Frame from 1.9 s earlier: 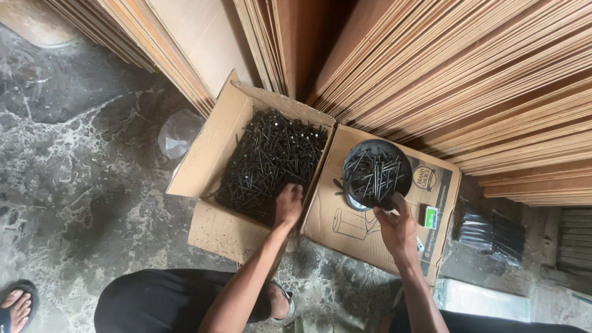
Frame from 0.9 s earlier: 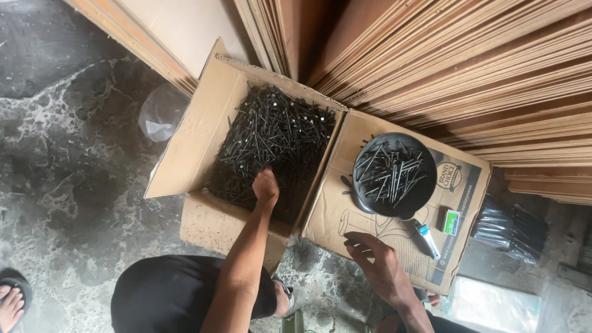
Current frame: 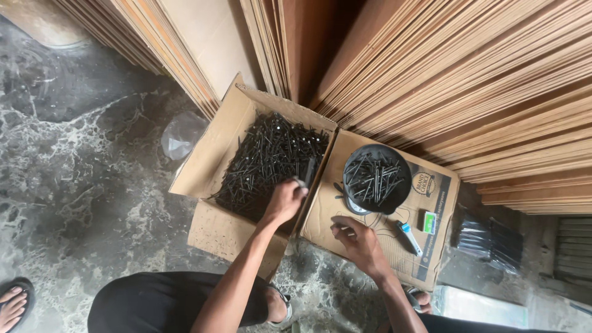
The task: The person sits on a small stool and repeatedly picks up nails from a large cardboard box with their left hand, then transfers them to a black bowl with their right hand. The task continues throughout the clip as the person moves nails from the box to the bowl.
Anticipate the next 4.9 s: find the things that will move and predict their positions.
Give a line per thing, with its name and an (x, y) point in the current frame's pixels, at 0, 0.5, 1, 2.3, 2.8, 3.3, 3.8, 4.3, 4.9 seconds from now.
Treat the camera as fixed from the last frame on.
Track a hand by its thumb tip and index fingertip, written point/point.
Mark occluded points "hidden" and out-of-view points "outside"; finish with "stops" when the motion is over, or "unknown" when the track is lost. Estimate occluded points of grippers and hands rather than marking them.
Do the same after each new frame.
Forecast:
small bunch of dark nails: (305, 178) (349, 213) (358, 213) hidden hidden hidden hidden hidden hidden
small bunch of dark nails: hidden hidden hidden hidden hidden (247, 195) (303, 170) (388, 213) (377, 216)
left hand: (302, 194)/(306, 193) (354, 226)/(347, 230) (366, 225)/(349, 225) (250, 199)/(251, 192) (252, 201)/(243, 189) (251, 200)/(254, 204) (305, 172)/(304, 170) (378, 221)/(374, 216) (378, 222)/(375, 215)
right hand: (334, 231)/(332, 219) (363, 221)/(360, 216) (358, 222)/(349, 222) (339, 241)/(332, 230) (341, 238)/(336, 226) (341, 237)/(335, 227) (349, 232)/(346, 220) (396, 215)/(388, 214) (380, 220)/(373, 211)

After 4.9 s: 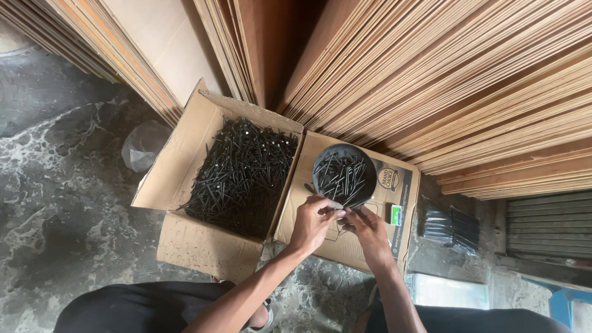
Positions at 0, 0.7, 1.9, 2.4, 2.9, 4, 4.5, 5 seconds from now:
small bunch of dark nails: (344, 209) (360, 185) hidden hidden hidden hidden hidden hidden
small bunch of dark nails: hidden hidden hidden hidden (233, 191) (238, 207) (268, 168) (323, 190)
left hand: (345, 215)/(342, 208) (285, 192)/(285, 190) (238, 205)/(238, 194) (238, 205)/(240, 198) (231, 198)/(234, 193) (241, 201)/(242, 202) (265, 168)/(266, 165) (324, 196)/(323, 195)
right hand: (347, 212)/(340, 204) (353, 196)/(351, 191) (325, 219)/(321, 214) (329, 217)/(325, 215) (331, 220)/(327, 215) (333, 218)/(329, 215) (336, 219)/(332, 208) (323, 235)/(320, 229)

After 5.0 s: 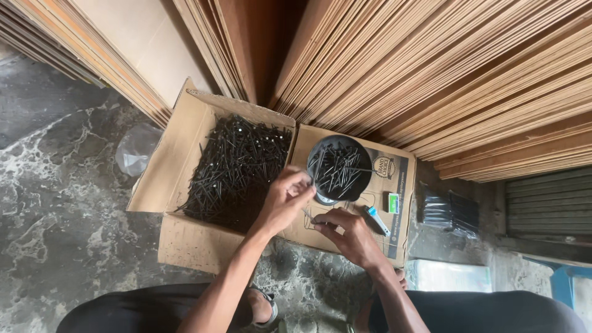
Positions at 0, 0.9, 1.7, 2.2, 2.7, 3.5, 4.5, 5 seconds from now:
small bunch of dark nails: (314, 183) (346, 211) hidden hidden hidden hidden hidden hidden
small bunch of dark nails: hidden hidden hidden (247, 197) (238, 187) (304, 200) (344, 190) hidden
left hand: (316, 188)/(315, 187) (303, 206)/(304, 205) (239, 207)/(238, 208) (248, 195)/(243, 203) (243, 194)/(244, 194) (304, 204)/(306, 212) (258, 200)/(258, 207) (242, 215)/(241, 216)
right hand: (318, 227)/(314, 222) (346, 202)/(350, 197) (323, 217)/(321, 206) (327, 222)/(324, 212) (326, 221)/(323, 211) (325, 212)/(321, 212) (348, 195)/(351, 185) (317, 223)/(314, 214)

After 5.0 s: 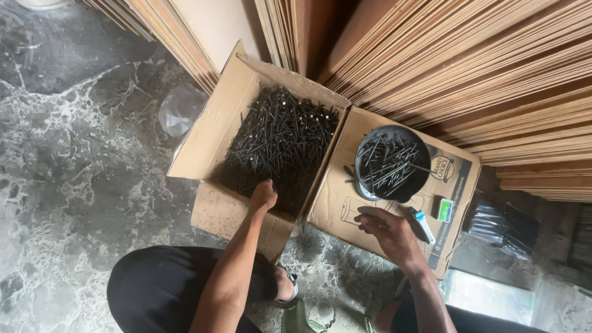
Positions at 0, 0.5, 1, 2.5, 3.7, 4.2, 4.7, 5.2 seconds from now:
small bunch of dark nails: hidden hidden (291, 171) (382, 220) hidden hidden hidden hidden
small bunch of dark nails: hidden hidden hidden hidden hidden (262, 174) (277, 180) (349, 183)
left hand: (274, 191)/(273, 192) (288, 180)/(285, 180) (298, 172)/(295, 177) (377, 224)/(377, 220) (269, 180)/(263, 176) (269, 181)/(267, 178) (277, 179)/(272, 186) (346, 188)/(349, 193)
right hand: (362, 222)/(358, 210) (356, 236)/(353, 224) (362, 233)/(359, 222) (381, 211)/(378, 210) (365, 229)/(361, 213) (357, 230)/(354, 219) (356, 233)/(352, 219) (373, 213)/(368, 212)

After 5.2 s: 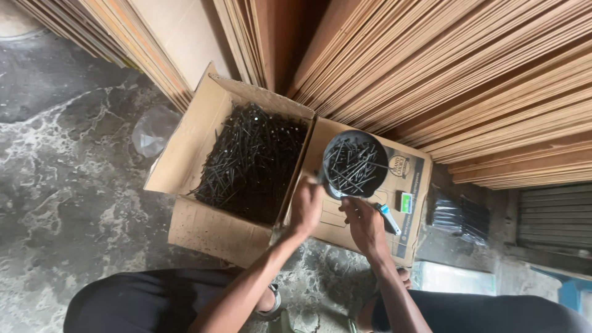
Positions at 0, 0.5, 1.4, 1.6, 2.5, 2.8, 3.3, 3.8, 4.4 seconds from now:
small bunch of dark nails: (318, 179) (359, 197) hidden hidden hidden hidden hidden hidden hidden
small bunch of dark nails: hidden hidden hidden hidden hidden hidden (256, 189) (270, 187) (356, 207)
left hand: (315, 184)/(319, 189) (357, 214)/(353, 224) (257, 196)/(259, 195) (254, 198)/(252, 197) (257, 198)/(257, 203) (268, 197)/(271, 200) (258, 185)/(254, 195) (268, 181)/(273, 187) (357, 219)/(354, 227)
right hand: (341, 203)/(337, 204) (360, 199)/(355, 199) (346, 198)/(350, 183) (332, 211)/(329, 201) (324, 220)/(320, 210) (323, 221)/(320, 211) (327, 220)/(323, 211) (322, 217)/(320, 209) (348, 203)/(348, 203)

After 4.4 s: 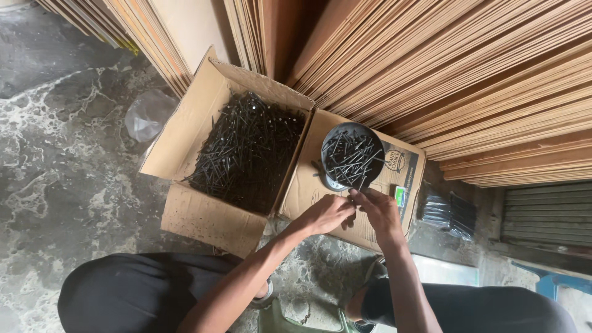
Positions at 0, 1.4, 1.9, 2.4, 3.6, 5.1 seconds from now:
small bunch of dark nails: hidden hidden (255, 174) (326, 162) hidden hidden
small bunch of dark nails: hidden hidden hidden hidden (231, 182) (243, 188)
left hand: (356, 208)/(352, 216) (253, 184)/(255, 180) (256, 184)/(258, 179) (327, 166)/(328, 157) (232, 186)/(233, 184) (246, 182)/(244, 183)
right hand: (349, 191)/(348, 192) (335, 201)/(331, 193) (335, 202)/(331, 194) (347, 184)/(336, 189) (343, 191)/(345, 178) (332, 205)/(329, 193)

